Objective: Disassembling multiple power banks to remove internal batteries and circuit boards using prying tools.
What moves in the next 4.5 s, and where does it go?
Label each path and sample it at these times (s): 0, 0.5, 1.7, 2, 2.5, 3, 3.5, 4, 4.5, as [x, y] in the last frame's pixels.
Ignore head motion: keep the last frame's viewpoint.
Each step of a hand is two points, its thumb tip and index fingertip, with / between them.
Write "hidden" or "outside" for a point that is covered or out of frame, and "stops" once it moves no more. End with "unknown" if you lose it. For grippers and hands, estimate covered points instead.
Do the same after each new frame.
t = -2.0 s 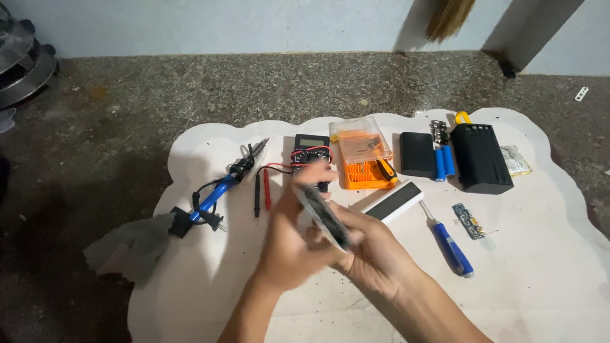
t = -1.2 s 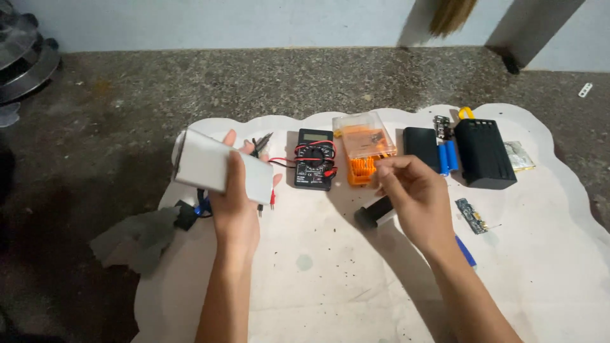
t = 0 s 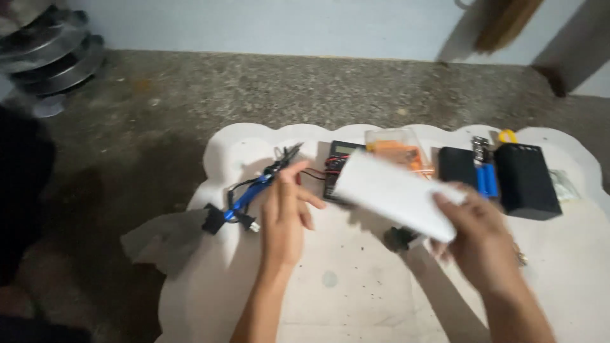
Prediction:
white power bank: [398, 194] outside [590, 194] [584, 197] [583, 196] [583, 197] [583, 197] [586, 190] [586, 190]
orange screwdriver kit case with clear lid: [400, 152] [400, 152] [409, 166] [415, 169] [422, 171] [424, 171] [415, 172] [421, 170] [411, 168]
left hand: [282, 177]/[306, 163] [345, 194]/[351, 186] [385, 173]/[402, 155] [403, 194]/[413, 182] [407, 197]/[422, 191] [414, 192]/[417, 196] [401, 186]/[412, 174] [418, 204]/[423, 186] [322, 177]/[328, 160]
right hand: [438, 199]/[431, 196] outside [594, 217]/[598, 219] [588, 218]/[599, 216] [588, 219]/[596, 214] [587, 221]/[596, 213] [582, 222]/[602, 214] [538, 199]/[553, 177] [461, 193]/[465, 134]

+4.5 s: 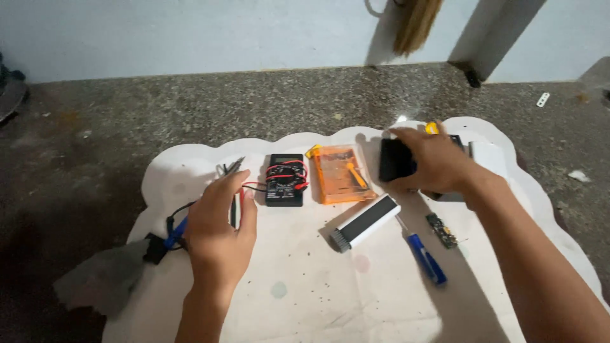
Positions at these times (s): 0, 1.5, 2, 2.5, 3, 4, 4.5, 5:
small black power bank: [396, 160] [313, 229] [296, 213] [288, 213] [291, 212] [298, 209] [301, 205] [315, 217]
left hand: [244, 194]/[247, 176] [295, 220]/[308, 202] [273, 208]/[301, 195] [285, 209]/[284, 191] [299, 211]/[289, 188] [301, 208]/[301, 190] [302, 218]/[298, 183] [307, 231]/[304, 193]
right hand: [391, 188]/[388, 132] [306, 273]/[328, 192] [304, 251]/[318, 176] [305, 249]/[297, 198] [313, 247]/[305, 204] [315, 241]/[303, 193] [318, 243]/[311, 190] [343, 225]/[325, 180]

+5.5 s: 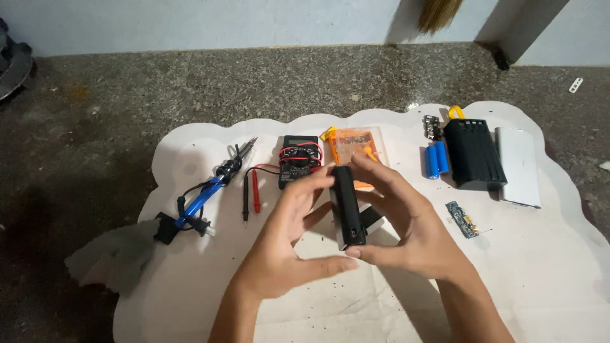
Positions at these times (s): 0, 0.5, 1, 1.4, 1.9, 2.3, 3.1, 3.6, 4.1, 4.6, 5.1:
small black power bank: [347, 207] [338, 215] [338, 213] [326, 205] [322, 198] [321, 195] [323, 194] [331, 199] [330, 197] [325, 192] [321, 189]
left hand: [351, 262]/[334, 183] [336, 224]/[335, 170] [332, 217]/[326, 171] [328, 213]/[313, 165] [330, 209]/[312, 163] [326, 207]/[307, 163] [330, 218]/[304, 166] [327, 221]/[316, 172] [326, 219]/[315, 170] [325, 216]/[311, 169] [332, 211]/[312, 162]
right hand: [348, 251]/[356, 158] [341, 256]/[346, 174] [344, 253]/[346, 172] [343, 237]/[340, 176] [341, 233]/[337, 170] [336, 229]/[348, 198] [346, 227]/[348, 194] [346, 227]/[348, 190] [347, 224]/[345, 192] [344, 220]/[343, 191] [342, 210]/[337, 189]

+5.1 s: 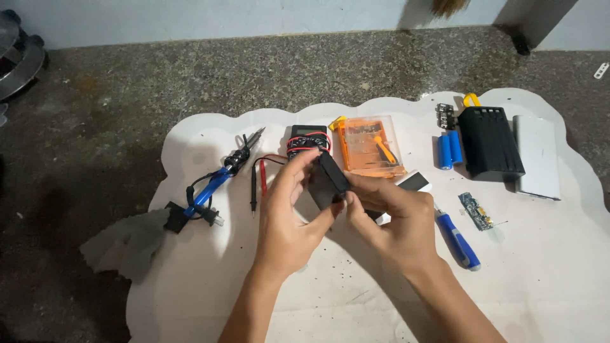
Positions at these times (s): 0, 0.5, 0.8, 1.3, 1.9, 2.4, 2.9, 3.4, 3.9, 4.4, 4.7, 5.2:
small black power bank: [329, 179] [331, 185] [331, 189] [331, 188] [339, 200] [337, 202] [334, 202] [332, 198] [330, 199] stops
left hand: [340, 201]/[319, 151] [341, 202]/[338, 178] [340, 203]/[337, 181] [339, 204]/[338, 179] [331, 186]/[332, 167] [336, 187]/[336, 169] [338, 191]/[342, 174] [341, 203]/[339, 178] [338, 199]/[336, 180] [333, 200]/[331, 174] [328, 187]/[328, 171] [325, 188]/[325, 172]
right hand: [350, 200]/[345, 180] [350, 195]/[359, 189] [348, 192]/[357, 190] [348, 194]/[358, 188] [345, 196]/[347, 171] [345, 200]/[348, 164] [345, 197]/[345, 180] [345, 194]/[348, 182] [344, 193]/[349, 181] [339, 192]/[340, 179] [341, 203]/[340, 169] [335, 205]/[331, 171]

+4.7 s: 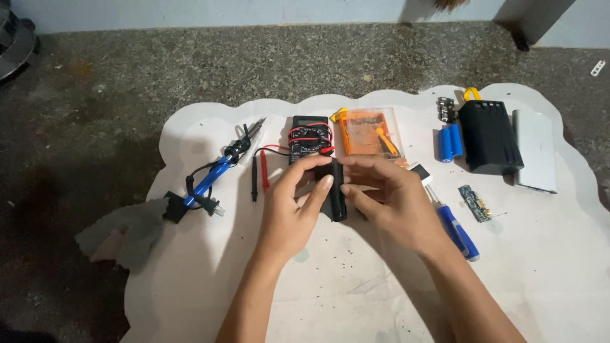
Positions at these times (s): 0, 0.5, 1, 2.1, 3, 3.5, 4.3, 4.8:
left hand: [332, 177]/[332, 161] [329, 178]/[329, 162] [330, 177]/[331, 161] [331, 175]/[333, 166] [336, 195]/[339, 171] [345, 196]/[345, 175] [329, 189]/[326, 149] [320, 176]/[333, 150]
right hand: [344, 193]/[343, 159] [338, 196]/[334, 161] [338, 195]/[336, 161] [340, 183]/[340, 163] [345, 180]/[350, 173] [350, 185]/[354, 175] [326, 229]/[335, 149] [328, 216]/[331, 153]

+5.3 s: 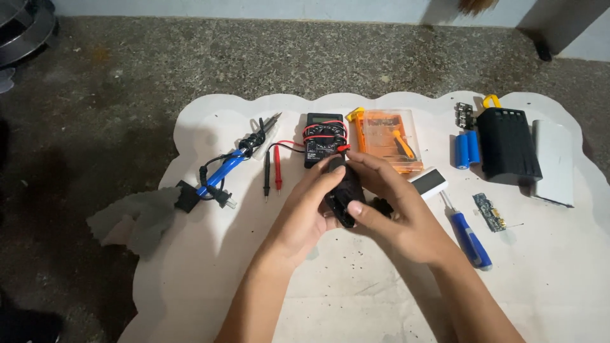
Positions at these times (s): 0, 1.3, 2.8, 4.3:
small black power bank: [342, 192] [327, 177] [341, 184] [325, 190]
black power bank cover: hidden hidden [366, 159] [386, 142]
silver pouch battery with yellow tape: hidden hidden [347, 184] [333, 202]
left hand: [341, 170]/[353, 157] [312, 149]/[324, 144] [371, 163]/[349, 174] [363, 213]/[358, 190]
right hand: [353, 205]/[348, 157] [365, 183]/[352, 171] [377, 171]/[363, 181] [419, 154]/[390, 154]

